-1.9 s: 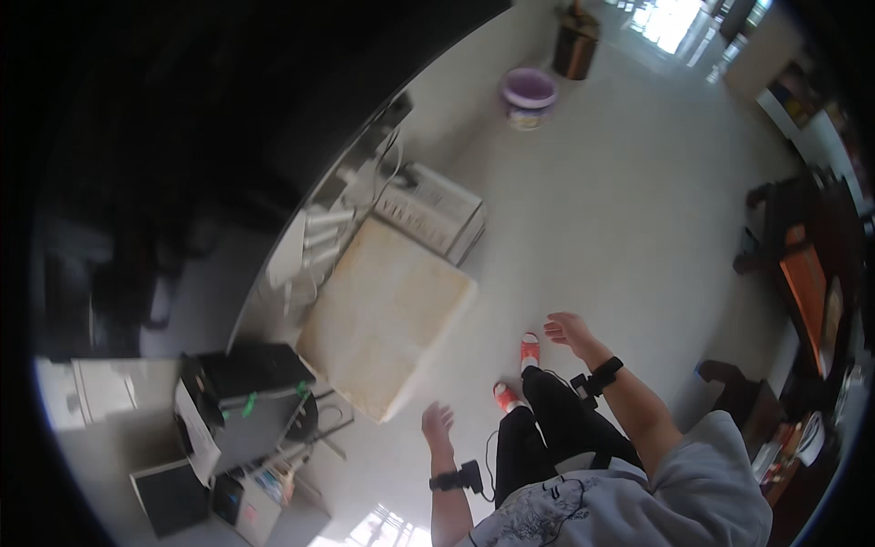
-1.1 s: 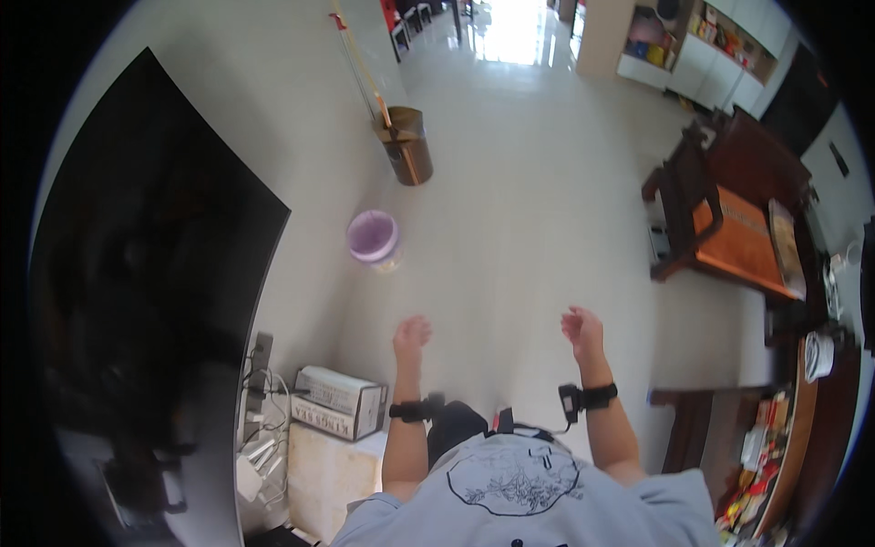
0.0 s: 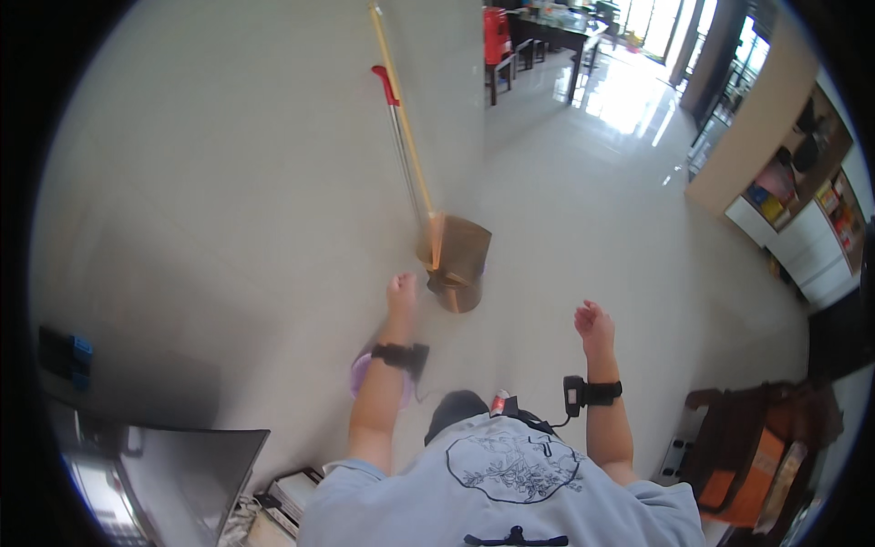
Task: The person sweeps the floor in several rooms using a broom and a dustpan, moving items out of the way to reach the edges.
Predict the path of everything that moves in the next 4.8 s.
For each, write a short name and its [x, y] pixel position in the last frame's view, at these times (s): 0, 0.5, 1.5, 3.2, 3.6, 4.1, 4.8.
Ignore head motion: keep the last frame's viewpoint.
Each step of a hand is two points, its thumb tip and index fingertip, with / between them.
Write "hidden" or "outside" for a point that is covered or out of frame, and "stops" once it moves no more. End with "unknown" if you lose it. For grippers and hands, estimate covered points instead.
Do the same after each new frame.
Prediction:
broom with orange head and yellow handle: [414, 161] [414, 161] [512, 133] [640, 135] [625, 129] [595, 96] [559, 90]
brown dustpan with long red-tipped handle: [457, 246] [457, 246] [548, 211] [579, 170] [578, 186] [559, 175] [497, 163]
left hand: [410, 275]/[409, 276] [409, 200]/[388, 198] [502, 167]/[482, 154] [606, 174]/[603, 171] [602, 173]/[598, 172] [578, 150]/[579, 153] [439, 154]/[451, 161]
right hand: [592, 306]/[586, 302] [553, 286]/[544, 286] [561, 205]/[554, 203] [615, 156]/[610, 164] [605, 157]/[602, 162] [581, 132]/[583, 139] [569, 100]/[567, 113]

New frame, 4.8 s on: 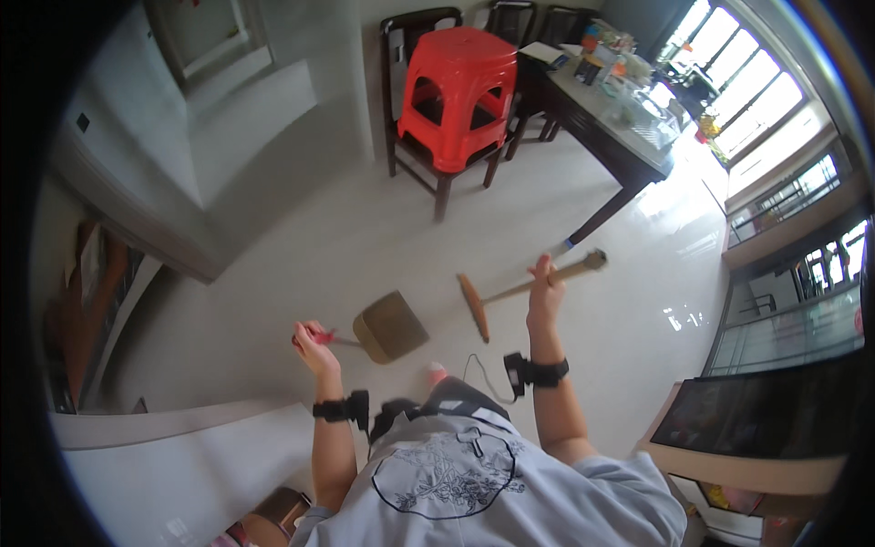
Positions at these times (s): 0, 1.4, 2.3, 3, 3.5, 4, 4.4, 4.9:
broom with orange head and yellow handle: [509, 293] [419, 218] [385, 234] [383, 193] [347, 253] [372, 205] [345, 246] [343, 239]
brown dustpan with long red-tipped handle: [387, 330] [311, 307] [330, 333] [309, 311] [297, 304] [299, 320] [303, 327] [306, 342]
left hand: [294, 327]/[312, 335] [230, 346]/[243, 349] [245, 407]/[266, 402] [229, 395]/[249, 390] [232, 349]/[251, 354] [219, 410]/[239, 406] [226, 421]/[246, 419] [225, 442]/[244, 434]
right hand: [546, 259]/[534, 275] [445, 203]/[449, 212] [422, 199]/[421, 207] [392, 189]/[395, 191] [368, 229]/[369, 237] [391, 192]/[394, 196] [352, 242]/[356, 243] [368, 195]/[368, 206]

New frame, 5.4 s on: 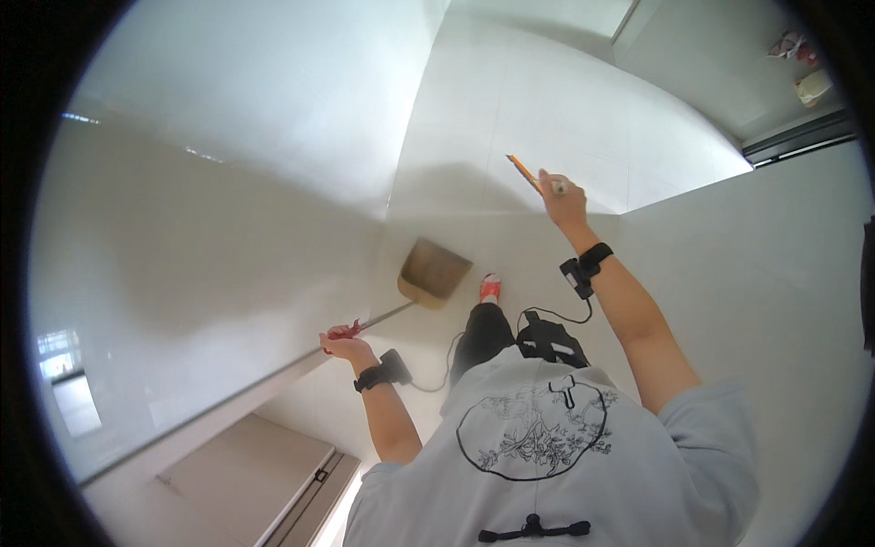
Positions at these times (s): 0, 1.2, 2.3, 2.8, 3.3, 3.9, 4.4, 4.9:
broom with orange head and yellow handle: [539, 185] [559, 213] [528, 242] [589, 181] [583, 172] [553, 210] [590, 202] [591, 191]
brown dustpan with long red-tipped handle: [432, 275] [439, 306] [458, 277] [460, 290] [456, 238] [451, 295] [455, 298] [453, 252]
left hand: [320, 331]/[339, 335] [321, 349]/[338, 352] [355, 303]/[375, 310] [335, 324]/[360, 327] [343, 281]/[367, 283] [333, 352]/[355, 350] [345, 332]/[365, 334] [358, 273]/[376, 282]
right hand: [547, 173]/[550, 184] [593, 211]/[587, 214] [556, 227]/[552, 230] [635, 182]/[626, 184] [594, 173]/[594, 177] [600, 203]/[592, 206] [628, 212]/[621, 211] [603, 189]/[604, 191]

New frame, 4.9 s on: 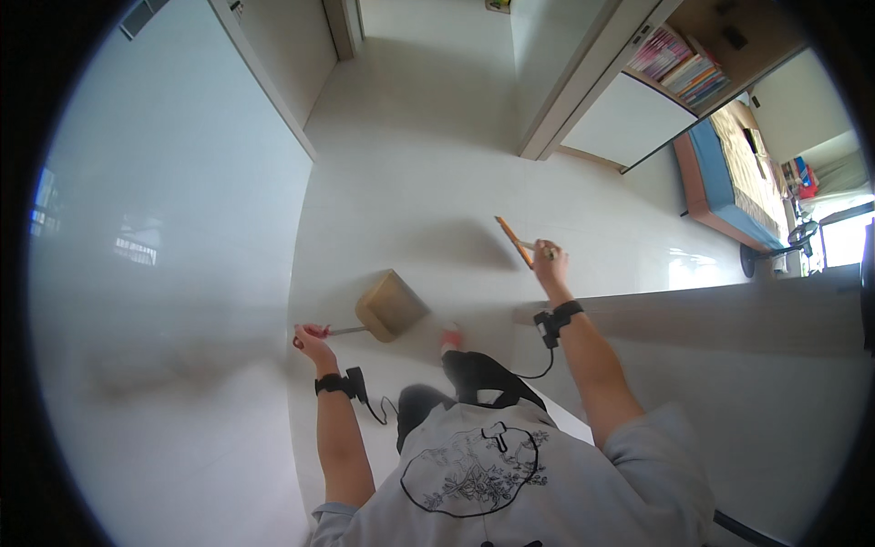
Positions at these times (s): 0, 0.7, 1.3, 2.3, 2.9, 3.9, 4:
broom with orange head and yellow handle: [526, 246] [499, 263] [537, 214] [497, 191] [510, 187] [543, 157] [542, 161]
brown dustpan with long red-tipped handle: [390, 308] [393, 322] [394, 281] [397, 249] [406, 183] [417, 174] [416, 175]
left hand: [296, 325]/[314, 335] [275, 365]/[294, 366] [280, 314]/[298, 315] [261, 256]/[277, 260] [305, 160]/[316, 169] [320, 134]/[331, 145] [320, 136]/[331, 146]
right hand: [538, 244]/[539, 245] [555, 255]/[545, 256] [559, 218]/[555, 218] [537, 198]/[530, 201] [518, 188]/[517, 195] [568, 162]/[564, 170] [566, 167]/[563, 175]

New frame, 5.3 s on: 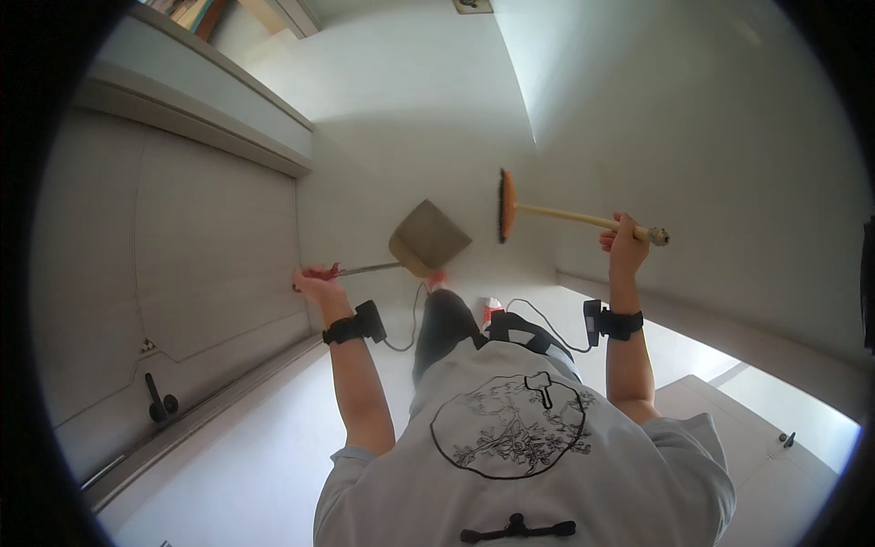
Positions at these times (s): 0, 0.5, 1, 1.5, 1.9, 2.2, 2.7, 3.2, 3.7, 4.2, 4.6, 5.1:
broom with orange head and yellow handle: [567, 216] [551, 182] [509, 215] [544, 101] [569, 87] [531, 74] [430, 76] [424, 65] [420, 40] [384, 115] [393, 117] [405, 69]
brown dustpan with long red-tipped handle: [427, 241] [418, 216] [424, 249] [434, 239] [415, 196] [427, 143] [417, 161] [403, 164] [383, 113] [379, 165] [409, 211] [410, 165]
left hand: [296, 270]/[313, 274] [326, 231]/[345, 240] [335, 269]/[353, 279] [305, 290]/[327, 290] [304, 264]/[323, 262] [334, 188]/[352, 190] [326, 226]/[336, 228] [330, 239]/[345, 232] [323, 187]/[343, 178] [336, 220]/[353, 212] [343, 262]/[356, 259] [355, 222]/[368, 221]
right hand: [623, 217]/[612, 218] [554, 197]/[556, 201] [575, 205]/[563, 208] [596, 89]/[587, 95] [587, 72]/[584, 80] [534, 77]/[535, 80] [455, 50]/[454, 59] [460, 44]/[455, 51] [438, 48]/[437, 48] [401, 104]/[400, 109] [412, 100]/[410, 106] [423, 69]/[422, 69]

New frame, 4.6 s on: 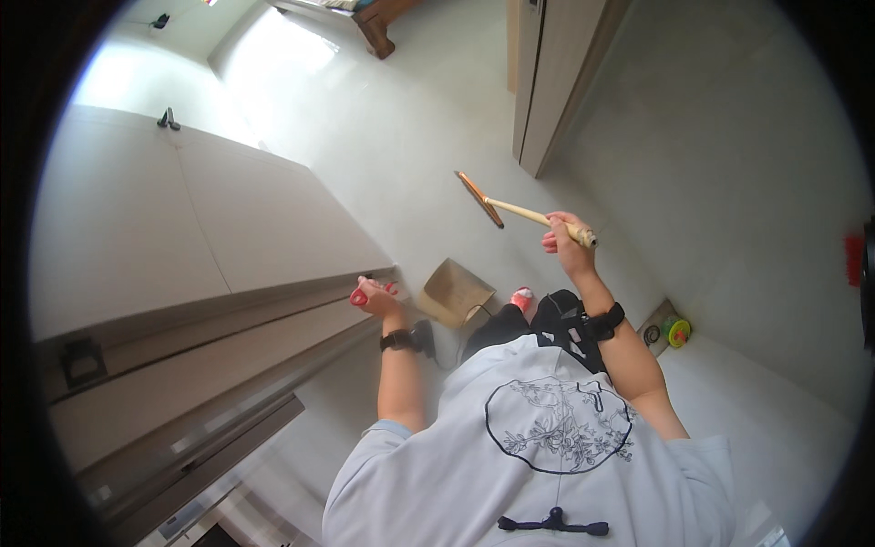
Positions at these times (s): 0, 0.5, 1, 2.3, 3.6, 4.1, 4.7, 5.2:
broom with orange head and yellow handle: [522, 213] [584, 174] [585, 223] [650, 204] [771, 134] [784, 139] [804, 140] [822, 154]
brown dustpan with long red-tipped handle: [454, 294] [499, 249] [528, 247] [530, 223] [692, 91] [734, 80] [763, 88] [789, 115]
left hand: [361, 280]/[373, 289] [405, 251]/[416, 263] [453, 236]/[458, 248] [442, 218]/[444, 228] [649, 43]/[650, 49] [708, 32]/[707, 36] [746, 45]/[745, 48] [775, 75]/[774, 78]
right hand: [555, 218]/[548, 219] [598, 192]/[598, 190] [584, 234]/[585, 237] [664, 214]/[660, 216] [785, 152]/[780, 154] [799, 163]/[796, 164] [816, 161]/[813, 162] [825, 160]/[822, 161]

